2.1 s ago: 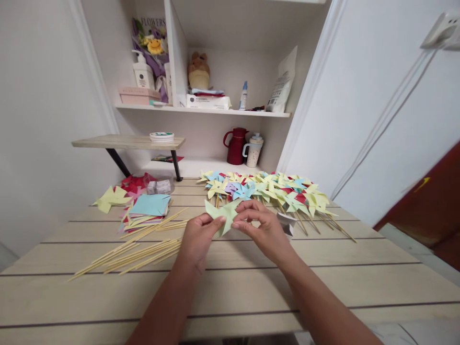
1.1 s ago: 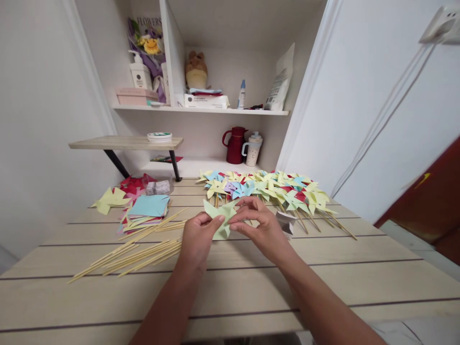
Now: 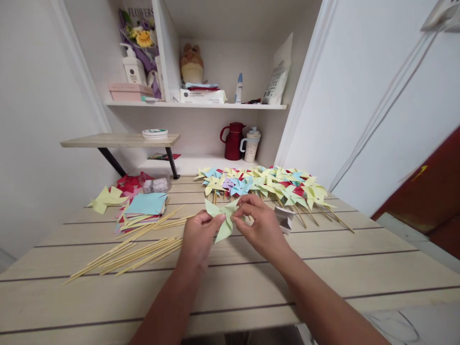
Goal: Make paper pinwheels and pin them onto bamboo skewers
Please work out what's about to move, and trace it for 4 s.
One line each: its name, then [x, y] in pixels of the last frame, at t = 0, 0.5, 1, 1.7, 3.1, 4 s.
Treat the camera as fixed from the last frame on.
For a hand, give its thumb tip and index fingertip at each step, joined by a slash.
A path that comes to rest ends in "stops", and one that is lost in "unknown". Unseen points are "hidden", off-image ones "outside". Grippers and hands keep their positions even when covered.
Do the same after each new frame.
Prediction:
light green paper pinwheel: [227, 217] [228, 218] [218, 212] [224, 217] [231, 217] [229, 218]
right hand: [237, 217]/[236, 221] [238, 218]/[235, 222] [232, 209]/[239, 188] [227, 217]/[235, 220] [236, 216]/[236, 219] [234, 219]/[233, 221]

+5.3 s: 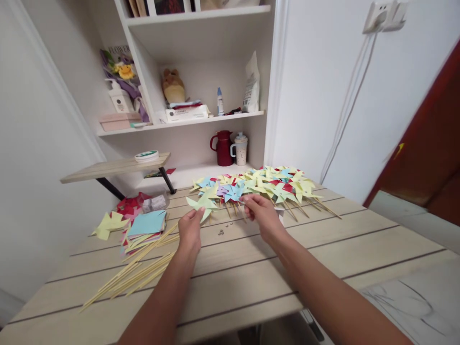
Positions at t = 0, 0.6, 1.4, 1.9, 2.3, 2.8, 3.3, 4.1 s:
light green paper pinwheel: [203, 204] [195, 210] [195, 211] [194, 211] [196, 210] [200, 210] [204, 211] [206, 211]
left hand: [207, 207]/[205, 209] [200, 211]/[198, 212] [198, 212]/[196, 214] [198, 212]/[197, 214] [199, 212]/[198, 215] [203, 213]/[202, 214] [207, 214]/[206, 216] [208, 214]/[207, 216]
right hand: [243, 199]/[239, 203] [237, 220]/[233, 220] [237, 223]/[232, 224] [238, 220]/[232, 220] [234, 221]/[231, 223] [237, 238]/[235, 240] [232, 234]/[238, 233] [234, 231]/[233, 231]

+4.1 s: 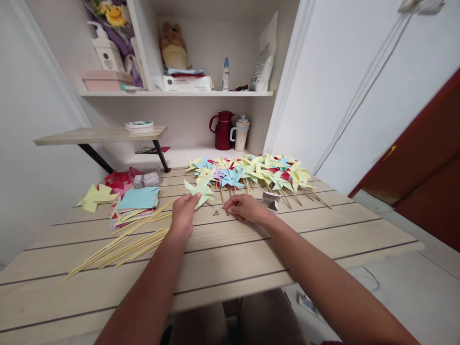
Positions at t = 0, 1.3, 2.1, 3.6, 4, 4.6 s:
small metal pin: [224, 208] hidden hidden hidden hidden [225, 194]
right hand: [229, 212]/[227, 211] [233, 221]/[231, 223] [228, 215]/[228, 217] [226, 225]/[223, 223] [224, 224]/[222, 224] [227, 194]/[227, 195]

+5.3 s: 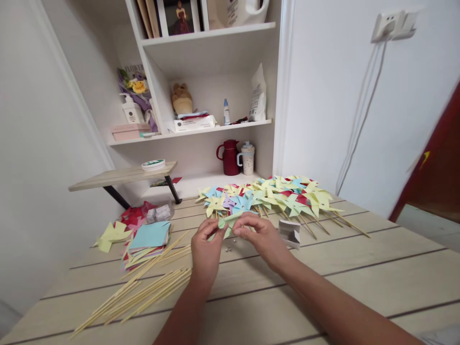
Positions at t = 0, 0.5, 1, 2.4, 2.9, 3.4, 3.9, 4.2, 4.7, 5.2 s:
left hand: [226, 225]/[229, 227] [231, 227]/[232, 228] [233, 228]/[232, 224] [234, 228]/[235, 225] stops
right hand: [234, 230]/[235, 234] [237, 226]/[237, 229] [237, 227]/[237, 230] [238, 226]/[245, 197] [238, 225]/[240, 203] [237, 225]/[239, 210] [238, 226]/[237, 209] [239, 227]/[236, 211] stops

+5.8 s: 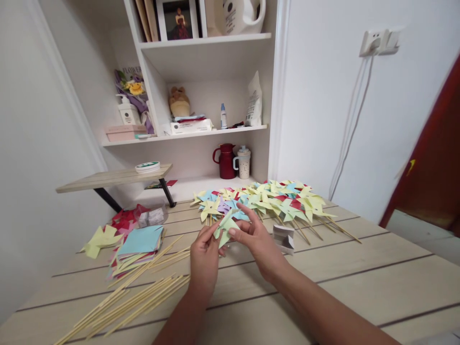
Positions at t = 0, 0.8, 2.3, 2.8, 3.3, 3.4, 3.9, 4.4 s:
light green paper pinwheel: [226, 227] [232, 233] [234, 232] [229, 230] [231, 236] [231, 237] [235, 240] [237, 241]
left hand: [223, 231]/[223, 221] [219, 241]/[231, 226] [219, 242]/[234, 230] [219, 235]/[213, 219] [213, 240]/[222, 236] [214, 241]/[224, 237] [213, 242]/[225, 239] [217, 244]/[227, 240]
right hand: [232, 229]/[236, 205] [232, 236]/[228, 227] [233, 238]/[229, 230] [229, 235]/[230, 221] [233, 235]/[234, 234] [232, 235]/[231, 232] [237, 238]/[232, 235] [237, 237]/[231, 240]

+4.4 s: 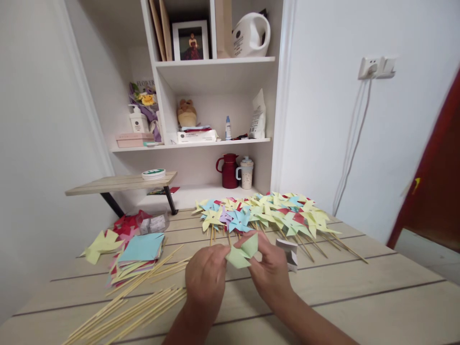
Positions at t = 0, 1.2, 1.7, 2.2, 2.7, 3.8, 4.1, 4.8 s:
light green paper pinwheel: [241, 253] [234, 243] [243, 254] [240, 256] [233, 242] [240, 256] [240, 260] [243, 260]
left hand: [220, 255]/[231, 251] [228, 243]/[225, 244] [222, 257]/[232, 252] [223, 256]/[234, 253] [234, 243]/[230, 241] [221, 255]/[235, 254] stops
right hand: [241, 249]/[234, 252] [234, 243]/[235, 237] [243, 247]/[237, 247] [245, 246]/[240, 250] [235, 240]/[241, 221] [247, 246]/[239, 247] [242, 248]/[237, 252] [246, 244]/[237, 246]

